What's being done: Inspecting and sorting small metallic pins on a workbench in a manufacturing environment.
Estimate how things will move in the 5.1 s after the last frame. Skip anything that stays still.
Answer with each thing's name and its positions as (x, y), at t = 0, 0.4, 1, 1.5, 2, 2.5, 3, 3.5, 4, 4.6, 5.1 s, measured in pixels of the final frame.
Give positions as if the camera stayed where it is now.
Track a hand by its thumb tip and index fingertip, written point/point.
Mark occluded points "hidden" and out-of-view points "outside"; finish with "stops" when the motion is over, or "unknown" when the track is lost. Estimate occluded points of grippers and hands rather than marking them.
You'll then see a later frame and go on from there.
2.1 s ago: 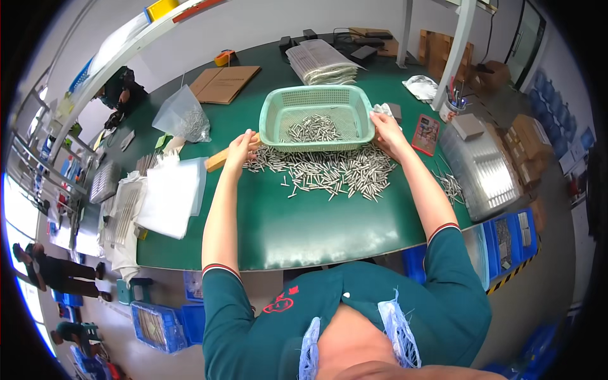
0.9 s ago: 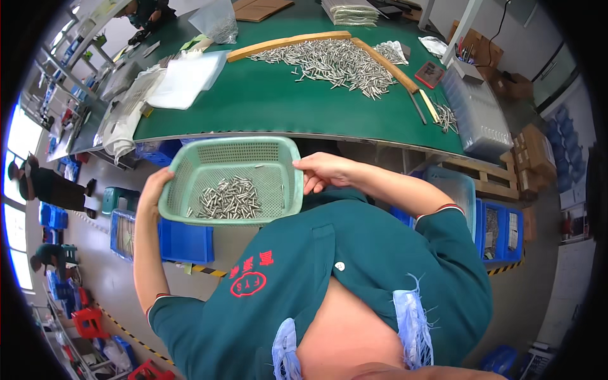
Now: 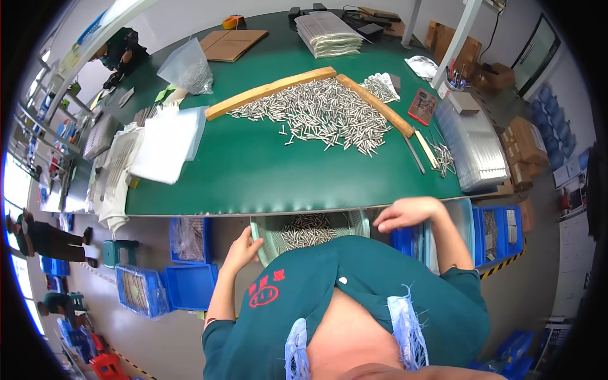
green plastic basket: (310, 234) (311, 221) (311, 221) (311, 221) (311, 221) (311, 221) (311, 221) (311, 221) (311, 221) (310, 238) (315, 229)
large pile of metal pins: (321, 112) (315, 112) (323, 124) stops
left hand: (261, 240)/(256, 227) (245, 156)/(248, 147) (308, 106)/(306, 96) (296, 120)/(297, 109) (280, 95)/(273, 85) (285, 98)/(280, 90) (277, 98)/(272, 91) (273, 102)/(267, 90) (236, 200)/(240, 198) (258, 246)/(250, 234) (312, 164)/(320, 153)
right hand: (378, 224)/(373, 221) (330, 119)/(329, 97) (310, 111)/(313, 94) (313, 115)/(310, 102) (323, 92)/(331, 84) (338, 93)/(338, 87) (364, 102)/(365, 94) (365, 103)/(367, 92) (372, 185)/(371, 180) (348, 237)/(342, 237) (337, 164)/(335, 158)

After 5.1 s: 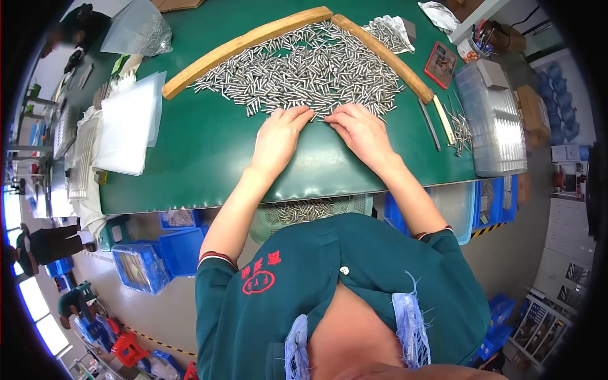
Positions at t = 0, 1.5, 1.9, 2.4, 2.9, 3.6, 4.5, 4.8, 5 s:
small bunch of metal pins: (316, 118) (304, 158) (309, 157) (312, 168) (311, 169) (311, 172) (310, 173) (310, 176) (312, 195)
left hand: (301, 129)/(311, 114) (295, 139)/(292, 133) (301, 166)/(299, 153) (306, 179)/(303, 164) (295, 184)/(295, 172) (298, 190)/(296, 180) (303, 180)/(298, 176) (301, 205)/(309, 201) (306, 196)/(322, 196)
right hand: (333, 128)/(331, 120) (302, 169)/(304, 155) (313, 169)/(314, 150) (319, 178)/(315, 159) (314, 180)/(312, 162) (313, 178)/(309, 165) (313, 180)/(310, 166) (312, 180)/(310, 172) (315, 196)/(310, 188)

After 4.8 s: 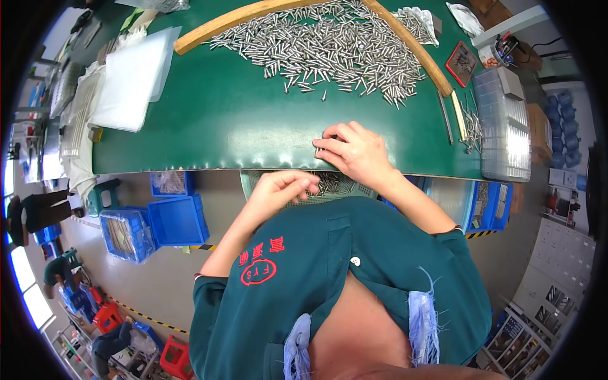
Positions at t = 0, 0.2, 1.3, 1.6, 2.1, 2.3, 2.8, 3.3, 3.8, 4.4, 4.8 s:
small bunch of metal pins: (320, 150) (319, 170) (330, 169) (335, 166) (305, 154) (305, 156) (308, 161) (315, 155) (316, 153) (316, 153) hidden
left hand: (307, 180)/(315, 177) (313, 170)/(329, 172) (342, 170)/(349, 177) (333, 165)/(344, 169) (304, 156)/(313, 151) (308, 158)/(317, 155) (315, 164)/(322, 169) (315, 172)/(324, 170) (311, 172)/(325, 169) (304, 171)/(316, 168) (267, 150)/(277, 146)
right hand: (321, 155)/(321, 146) (323, 171)/(318, 162) (335, 183)/(325, 166) (337, 158)/(328, 147) (315, 156)/(304, 140) (312, 163)/(301, 148) (315, 154)/(304, 150) (315, 140)/(305, 148) (313, 137)/(306, 152) (316, 139)/(303, 152) (322, 145)/(317, 137)

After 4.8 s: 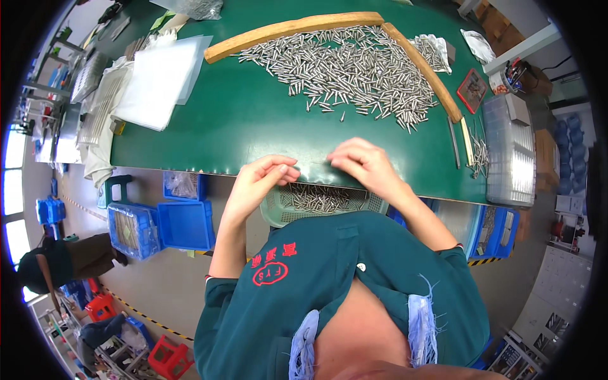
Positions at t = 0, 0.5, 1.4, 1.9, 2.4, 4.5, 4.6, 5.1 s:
small bunch of metal pins: hidden (334, 124) (343, 135) (330, 139) (332, 149) (326, 177) stops
left hand: (285, 164)/(293, 161) (326, 123)/(316, 114) (328, 123)/(322, 117) (301, 130)/(296, 125) (321, 159)/(325, 148) (332, 178)/(340, 178) stops
right hand: (335, 164)/(331, 156) (341, 135)/(343, 130) (340, 143)/(343, 131) (336, 143)/(337, 135) (336, 156)/(332, 136) (337, 176)/(332, 169) stops

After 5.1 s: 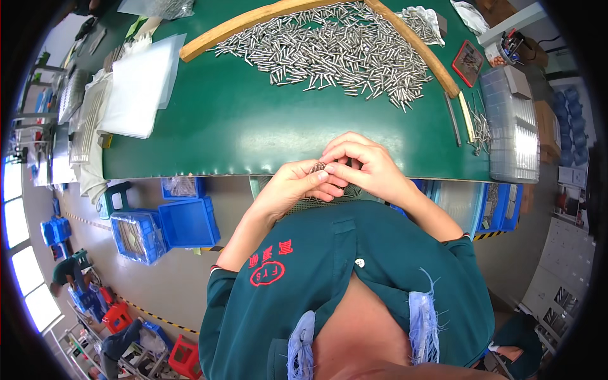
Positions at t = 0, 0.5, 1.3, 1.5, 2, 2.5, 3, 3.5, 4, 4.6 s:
small bunch of metal pins: (319, 168) (315, 167) (339, 143) (340, 144) hidden hidden hidden hidden hidden hidden
small bunch of metal pins: hidden hidden hidden hidden hidden (335, 107) (326, 134) (324, 143) (324, 144) (317, 149)
left hand: (326, 169)/(339, 169) (328, 170)/(333, 168) (311, 170)/(322, 162) (295, 162)/(305, 154) (299, 127)/(300, 115) (333, 118)/(331, 104) (314, 143)/(315, 134) (315, 153)/(313, 147) (306, 129)/(314, 118) (307, 160)/(304, 148)
right hand: (331, 168)/(327, 161) (326, 161)/(323, 158) (340, 132)/(333, 140) (339, 134)/(332, 142) (351, 128)/(348, 119) (344, 119)/(342, 111) (338, 145)/(337, 139) (334, 150)/(335, 145) (332, 154)/(336, 144) (323, 159)/(318, 139)

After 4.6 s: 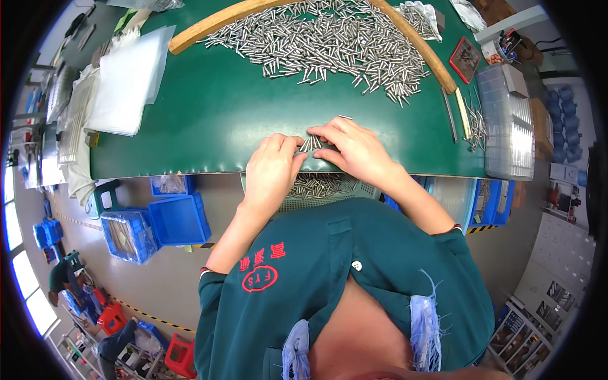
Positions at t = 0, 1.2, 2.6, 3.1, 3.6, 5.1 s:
small bunch of metal pins: (311, 143) (319, 174) (326, 158) (333, 149) hidden hidden
left hand: (300, 155)/(297, 142) (323, 172)/(336, 176) (323, 177)/(331, 171) (277, 156)/(288, 149) (293, 112)/(292, 103) (317, 128)/(316, 118)
right hand: (317, 155)/(312, 134) (330, 185)/(318, 171) (325, 148)/(316, 150) (335, 136)/(321, 141) (323, 117)/(323, 99) (339, 127)/(336, 118)

